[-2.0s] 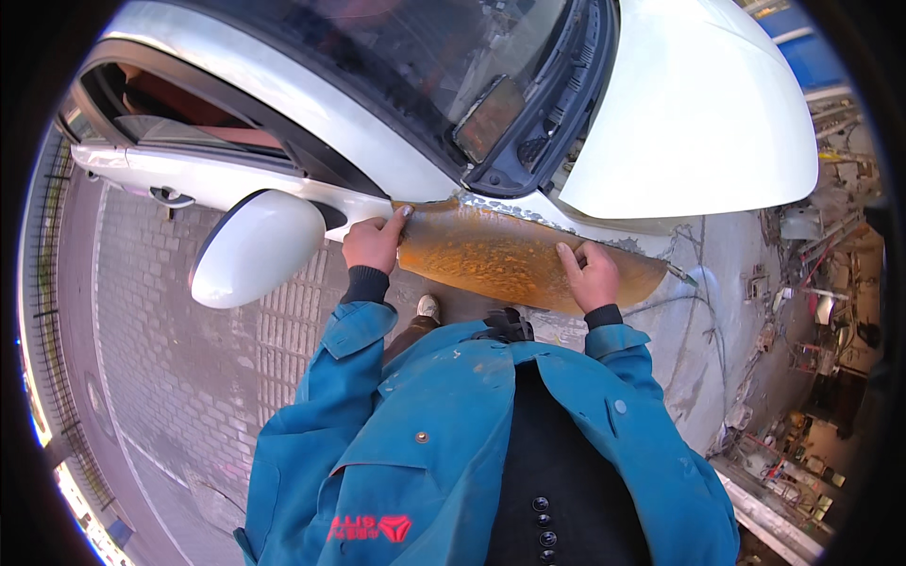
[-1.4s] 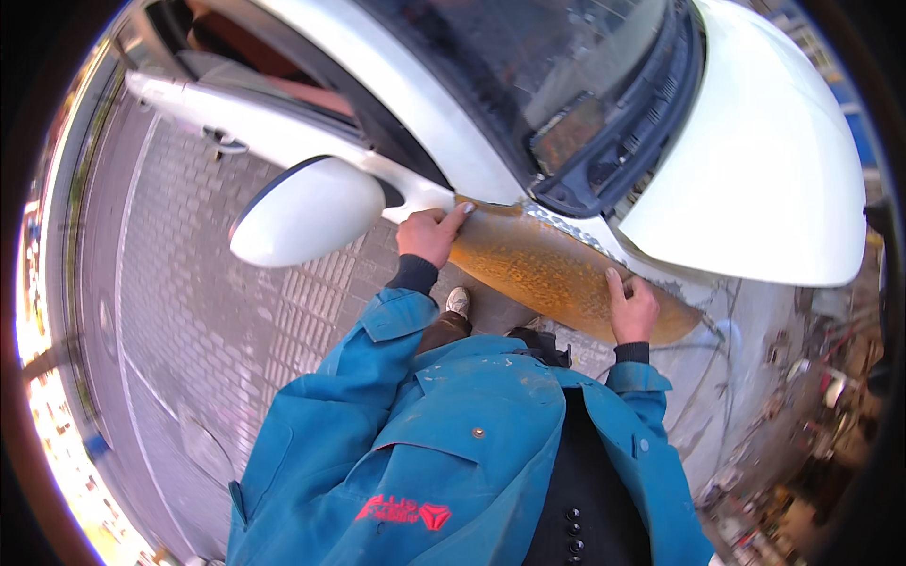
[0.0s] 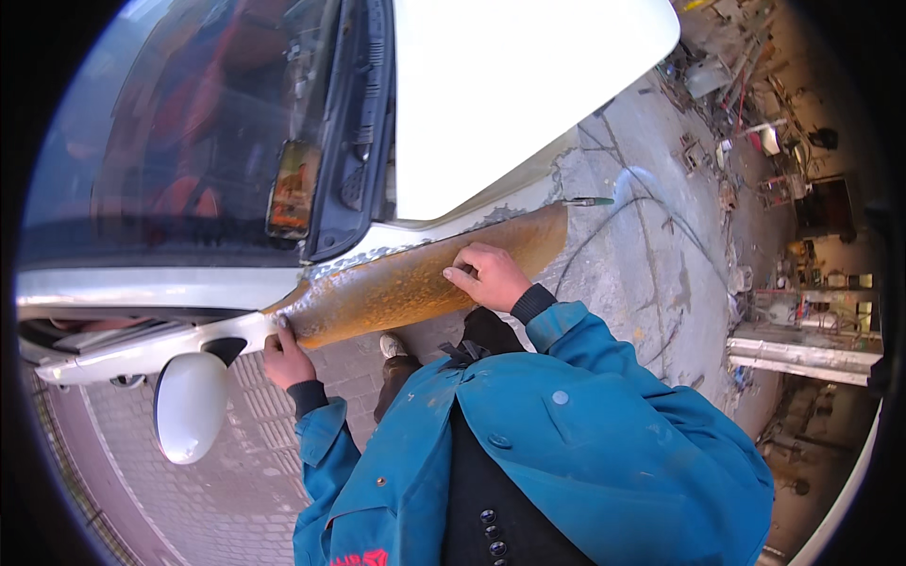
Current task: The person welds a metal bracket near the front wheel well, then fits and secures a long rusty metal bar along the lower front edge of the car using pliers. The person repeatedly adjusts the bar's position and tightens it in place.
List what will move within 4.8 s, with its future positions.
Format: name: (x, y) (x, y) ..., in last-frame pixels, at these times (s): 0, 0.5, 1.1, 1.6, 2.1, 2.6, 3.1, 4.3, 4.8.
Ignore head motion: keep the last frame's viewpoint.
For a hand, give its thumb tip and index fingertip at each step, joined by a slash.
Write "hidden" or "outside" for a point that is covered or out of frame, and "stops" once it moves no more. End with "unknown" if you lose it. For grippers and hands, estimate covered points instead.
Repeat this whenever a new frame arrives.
rusty sheet-metal fender panel: (411, 283) (418, 292) (419, 312) (424, 316) (423, 313) (426, 310) (435, 283) (414, 285) (397, 292)
green-handled locking pliers: (586, 202) (578, 206) (559, 220) (559, 222) (561, 215) (568, 216) (576, 218) (616, 251) (507, 303)
left hand: (281, 320)/(287, 338) (256, 324)/(254, 350) (247, 334)/(240, 359) (250, 338)/(241, 362) (250, 338)/(242, 362) (266, 342)/(251, 352) (287, 314)/(258, 333) (302, 325)/(270, 309) (294, 321)/(274, 300)
right hand: (453, 272)/(466, 272) (598, 220)/(598, 201) (580, 221)/(580, 210) (580, 216)/(580, 212) (583, 218)/(581, 214) (586, 222)/(579, 214) (593, 223)/(582, 215) (623, 280)/(613, 269) (545, 336)/(519, 324)

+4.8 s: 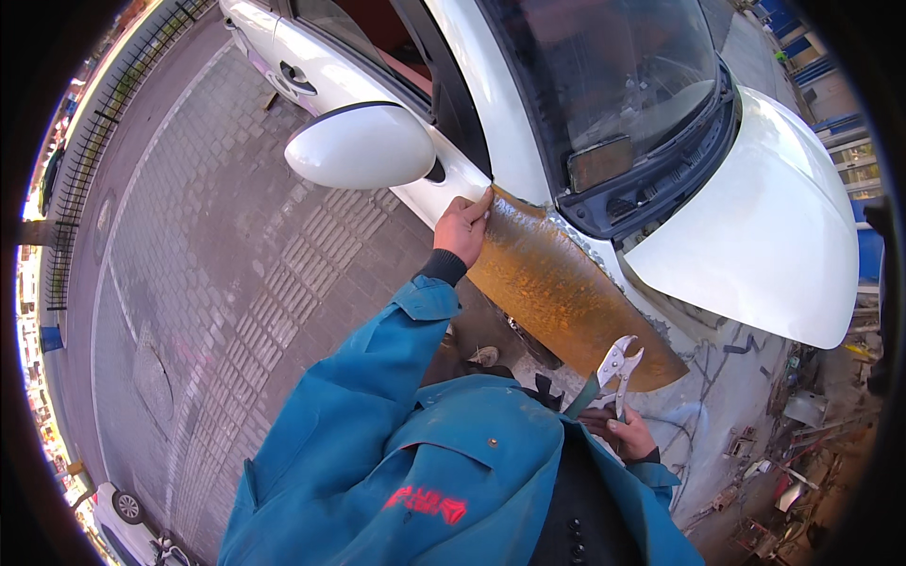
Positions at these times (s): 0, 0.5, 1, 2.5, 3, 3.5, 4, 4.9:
rusty sheet-metal fender panel: (563, 291) (576, 297) (571, 308) (561, 370) (593, 389) (566, 352) (593, 346) (709, 390)
green-handled locking pliers: (610, 379) (571, 417) (578, 474) (649, 482) (650, 473) (636, 491) (638, 492) (732, 464)
left hand: (481, 218)/(492, 191) (475, 229)/(484, 192) (467, 213)/(465, 183) (519, 378)/(513, 363) (556, 402)/(551, 394) (548, 317)/(542, 305) (546, 330)/(552, 303) (727, 364)/(727, 356)
right hand: (610, 422)/(595, 400) (563, 464)/(559, 420) (562, 517)/(571, 468) (651, 512)/(653, 485) (652, 504)/(652, 476) (634, 518)/(635, 491) (633, 517)/(634, 491) (727, 467)/(729, 460)

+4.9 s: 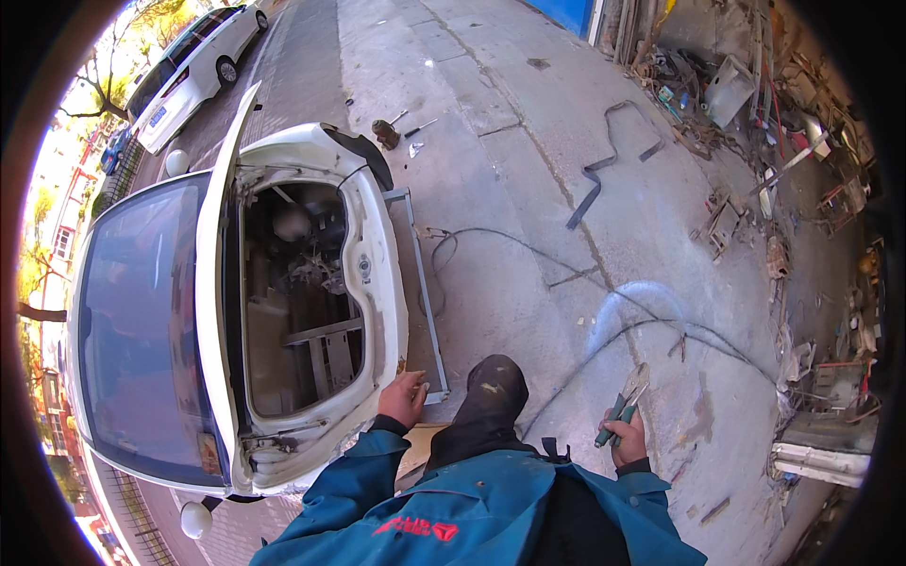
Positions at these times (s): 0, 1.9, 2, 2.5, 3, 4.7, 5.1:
green-handled locking pliers: (626, 403) (460, 108) (450, 116) (428, 144) (432, 155) (425, 110) (421, 203)
dark-handled screwdriver: (418, 129) (418, 129) (418, 129) (418, 136) (419, 144) (429, 105) (531, 220)
left hand: (427, 387)/(425, 377) (304, 161)/(278, 174) (301, 157)/(276, 172) (298, 140)/(276, 162) (300, 135)/(278, 160) (433, 109)/(420, 122) (545, 235)/(557, 251)
right hand: (610, 426)/(618, 401) (462, 109)/(466, 108) (454, 116)/(456, 114) (436, 136)/(431, 138) (434, 145)/(433, 145) (427, 102)/(424, 116) (441, 189)/(436, 195)

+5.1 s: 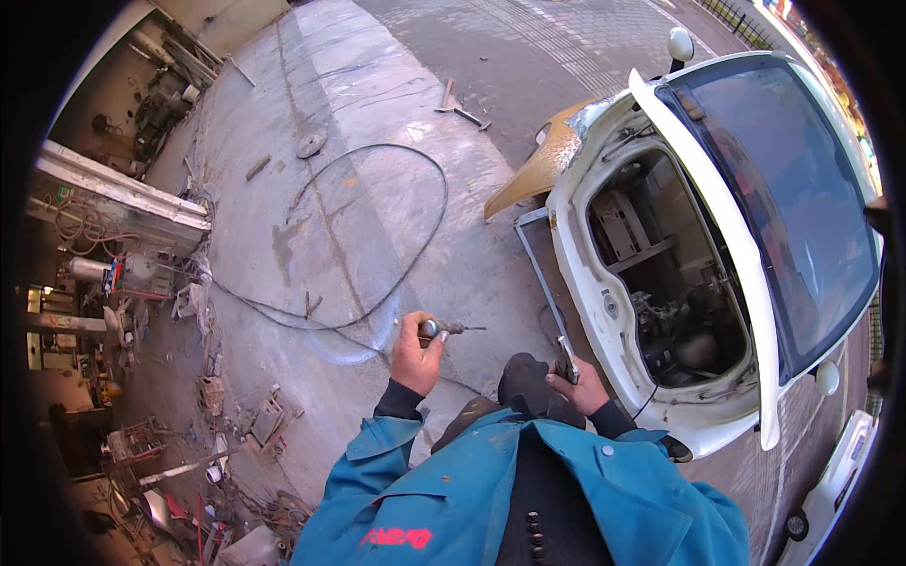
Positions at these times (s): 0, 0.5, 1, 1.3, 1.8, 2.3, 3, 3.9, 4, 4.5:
rusty sheet-metal fender panel: (542, 163) (542, 163) (542, 163) (542, 163) (542, 163) (542, 163) (587, 133) (600, 79) (603, 79) (610, 99)
green-handled locking pliers: (565, 362) (536, 198) (550, 155) (536, 169) (524, 213) (513, 220) (498, 230) (491, 154) (495, 151) (512, 155)
dark-handled screwdriver: (453, 328) (383, 190) (429, 68) (462, 35) (517, 31) (590, 71) (609, 100) (630, 67) (633, 69) (644, 81)
left hand: (441, 336)/(430, 321) (340, 220)/(341, 224) (405, 93)/(413, 92) (437, 53)/(449, 55) (513, 44)/(509, 44) (584, 77)/(583, 80) (604, 105)/(602, 106) (622, 73)/(620, 71) (627, 75)/(625, 73) (638, 88)/(636, 86)
right hand: (547, 379)/(552, 374) (518, 206)/(520, 210) (532, 154)/(534, 157) (524, 163)/(525, 165) (514, 205)/(514, 212) (520, 233)/(517, 239) (520, 237)/(517, 243) (503, 148)/(501, 163) (508, 147)/(507, 162) (525, 150)/(522, 165)

